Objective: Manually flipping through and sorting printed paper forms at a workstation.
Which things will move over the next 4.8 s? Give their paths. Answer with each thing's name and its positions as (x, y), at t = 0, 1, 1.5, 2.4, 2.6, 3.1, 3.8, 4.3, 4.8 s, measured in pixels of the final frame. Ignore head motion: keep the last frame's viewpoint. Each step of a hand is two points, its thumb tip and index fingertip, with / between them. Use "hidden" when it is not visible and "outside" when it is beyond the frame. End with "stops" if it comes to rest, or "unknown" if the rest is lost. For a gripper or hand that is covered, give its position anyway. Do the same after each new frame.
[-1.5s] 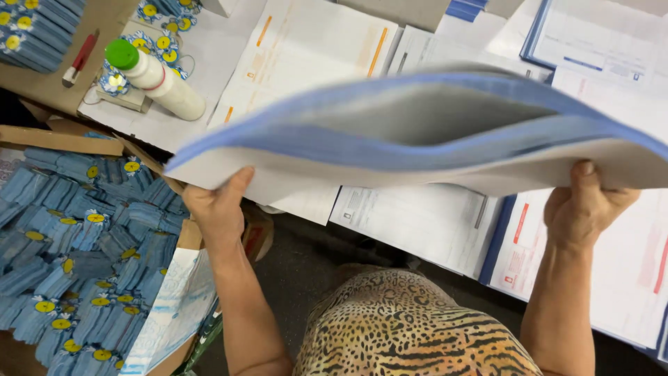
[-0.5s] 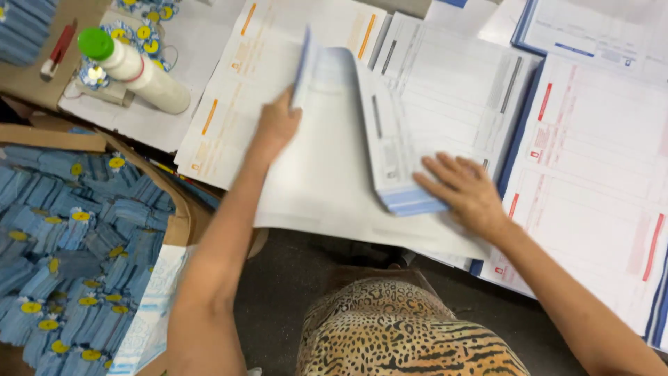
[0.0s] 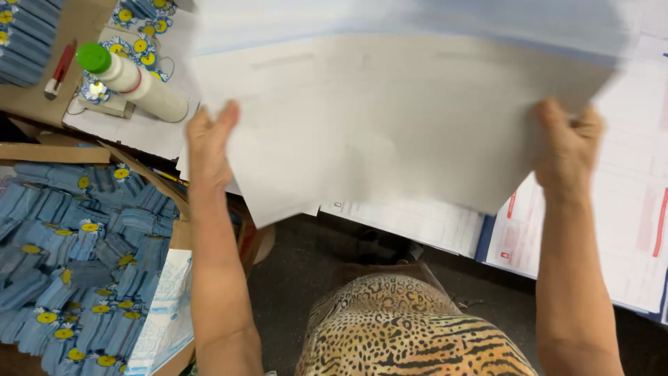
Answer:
thick stack of black-printed forms with blue edges: (397, 115) (396, 100) (462, 108) (406, 135) (407, 135) (390, 134) (396, 138) (407, 146) (405, 154)
left hand: (241, 112)/(246, 106) (236, 118)/(203, 78) (316, 35)/(355, 46) (356, 54)/(367, 32) (358, 52)/(370, 23) (351, 53)/(358, 21) (354, 65)/(348, 31) (350, 71)/(348, 51) (360, 72)/(353, 61)
right hand: (543, 105)/(543, 109) (517, 126)/(528, 110) unknown

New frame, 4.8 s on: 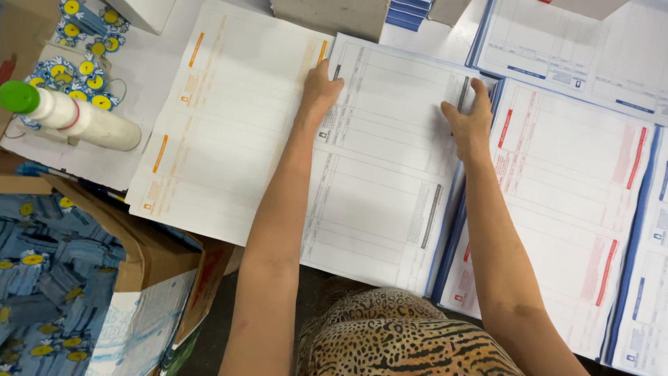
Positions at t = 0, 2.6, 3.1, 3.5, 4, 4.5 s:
thick stack of black-printed forms with blue edges: (386, 167) (390, 139) stops
bunch of forms with orange-printed top sheet: (235, 125) (235, 125) (235, 125) (235, 125) (225, 134) (147, 177)
left hand: (338, 80)/(331, 66) (364, 163)/(367, 144) (297, 228)/(296, 206) (210, 261)/(212, 259) (179, 253)/(182, 244) (187, 217)/(188, 208)

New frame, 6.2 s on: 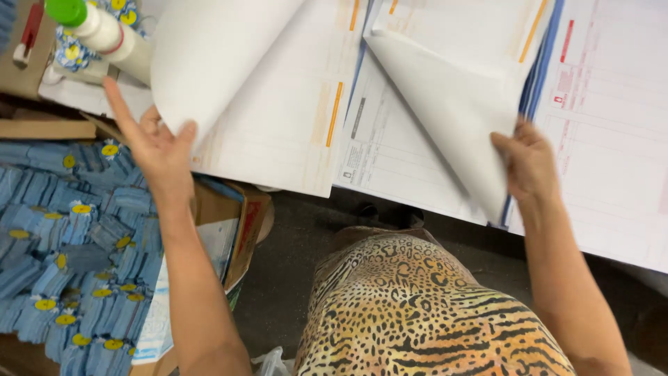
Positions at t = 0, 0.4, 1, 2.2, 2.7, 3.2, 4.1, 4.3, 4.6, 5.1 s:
bunch of forms with orange-printed top sheet: (459, 73) (531, 100) (650, 144) outside outside outside outside outside outside outside
bunch of forms with orange-printed top sheet: (224, 57) (366, 82) (427, 77) (588, 115) (597, 122) outside outside outside outside outside
left hand: (199, 124)/(150, 86) (382, 190)/(404, 174) (412, 193)/(410, 185) (557, 238)/(562, 226) (549, 206)/(541, 194) outside outside outside outside outside

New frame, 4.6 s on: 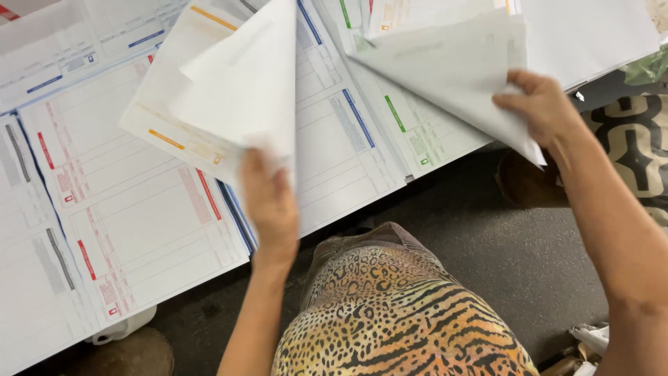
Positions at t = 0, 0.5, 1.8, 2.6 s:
bunch of forms with orange-printed top sheet: (449, 57) (424, 44) outside (456, 11)
bunch of forms with orange-printed top sheet: (224, 94) (282, 49) outside (456, 11)
left hand: (288, 174)/(264, 145) (439, 169)/(441, 158) (288, 36)/outside (264, 17)/outside
right hand: (499, 97)/(504, 73) (442, 122)/(422, 116) (590, 4)/outside (566, 10)/outside

